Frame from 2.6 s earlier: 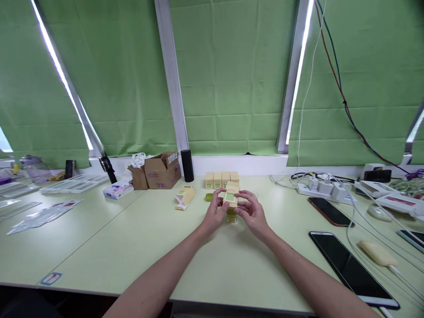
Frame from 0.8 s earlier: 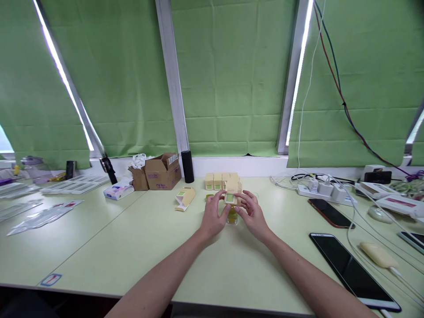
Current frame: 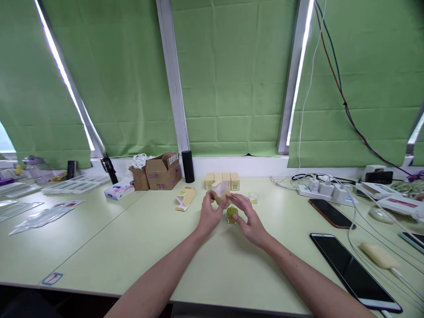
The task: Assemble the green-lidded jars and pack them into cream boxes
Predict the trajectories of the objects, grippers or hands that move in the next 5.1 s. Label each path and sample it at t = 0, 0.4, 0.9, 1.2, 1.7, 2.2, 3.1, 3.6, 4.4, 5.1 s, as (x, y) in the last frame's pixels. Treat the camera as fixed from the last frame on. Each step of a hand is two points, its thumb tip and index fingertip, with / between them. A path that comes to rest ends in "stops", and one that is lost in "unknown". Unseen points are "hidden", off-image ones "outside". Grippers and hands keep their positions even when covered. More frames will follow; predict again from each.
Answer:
cream box with green label: (221, 195) (218, 197) (228, 211) (228, 212) (228, 212) (230, 214) (235, 220) stops
clear jar with green lid: (232, 216) (232, 216) (242, 210) (242, 210) (242, 210) (242, 210) (239, 201) (236, 208) (234, 213) (234, 216)
left hand: (225, 200)/(219, 194) (220, 200)/(212, 192) (225, 215)/(223, 200) (223, 205)/(220, 199) (223, 201)/(224, 196) (219, 209)/(223, 197) (227, 214)/(232, 201) stops
right hand: (234, 214)/(231, 195) (236, 218)/(232, 204) (246, 213)/(244, 205) (246, 213)/(244, 206) (246, 214)/(244, 206) (246, 214)/(243, 207) (242, 204)/(239, 194) (241, 211)/(237, 201) (238, 209)/(236, 211) (237, 209)/(236, 212)

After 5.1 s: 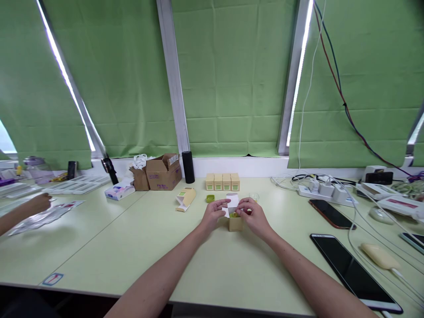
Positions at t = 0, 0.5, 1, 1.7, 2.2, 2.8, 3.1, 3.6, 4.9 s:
left hand: (226, 215)/(232, 202) (225, 208)/(231, 202) (232, 208)/(229, 202) (236, 211)/(228, 202) (235, 211)/(227, 201) (235, 211)/(230, 205) (235, 211)/(231, 209) (231, 208)/(231, 208) (232, 215)/(232, 207)
right hand: (237, 209)/(236, 213) (246, 204)/(244, 202) (248, 212)/(243, 201) (243, 209)/(243, 201) (237, 209)/(240, 203) (237, 210)/(239, 204) (241, 207)/(239, 203) (240, 210)/(239, 210) (243, 219)/(241, 219)

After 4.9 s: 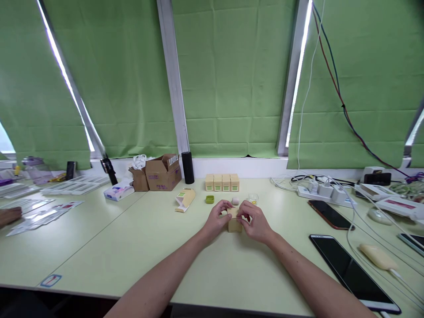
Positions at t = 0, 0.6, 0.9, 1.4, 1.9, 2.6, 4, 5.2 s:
cream box with green label: (235, 221) (234, 217) (236, 215) (238, 216) (237, 215) (250, 183) (241, 180) (242, 180)
left hand: (232, 215)/(232, 208) (226, 211)/(227, 203) (222, 210)/(223, 203) (220, 215)/(224, 210) (220, 215)/(223, 209) (221, 216)/(224, 210) (221, 216)/(226, 212) (209, 202)/(211, 193)
right hand: (242, 220)/(240, 220) (242, 221)/(236, 207) (250, 214)/(244, 203) (252, 223)/(245, 211) (244, 221)/(236, 207) (253, 186)/(254, 176) (243, 189)/(245, 185) (235, 225)/(232, 224)

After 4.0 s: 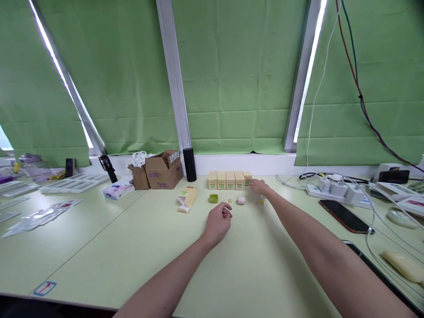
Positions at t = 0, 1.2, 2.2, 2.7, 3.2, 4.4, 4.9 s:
green square lid: (213, 199) (214, 198) (239, 211) (242, 211) (241, 208) (240, 209) (238, 213)
left hand: (226, 218)/(232, 213) (213, 202)/(214, 193) (235, 219)/(242, 204) (236, 218)/(237, 205) (238, 211)/(235, 205) (230, 215)/(237, 199) (232, 216)/(242, 207)
right hand: (248, 187)/(250, 183) (242, 227)/(238, 226) (245, 220)/(243, 204) (248, 217)/(247, 204) (247, 211)/(244, 199) (243, 216)/(243, 206) (242, 218)/(241, 206)

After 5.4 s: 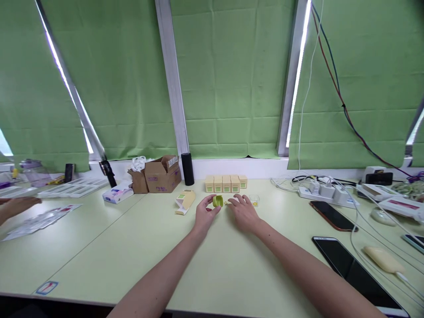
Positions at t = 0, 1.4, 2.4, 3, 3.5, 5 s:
green square lid: (218, 201) (228, 207) (232, 209) (233, 212) (234, 212) (235, 207)
small yellowish insert: (227, 203) (244, 203) (238, 209) hidden hidden hidden
left hand: (220, 206)/(216, 196) (230, 213)/(227, 202) (234, 217)/(229, 203) (237, 222)/(233, 206) (236, 223)/(234, 207) (230, 209)/(231, 208)
right hand: (237, 215)/(227, 207) (245, 201)/(244, 205) (241, 210)/(238, 209) (241, 212)/(237, 213) (241, 212)/(238, 216) (241, 214)/(236, 202)

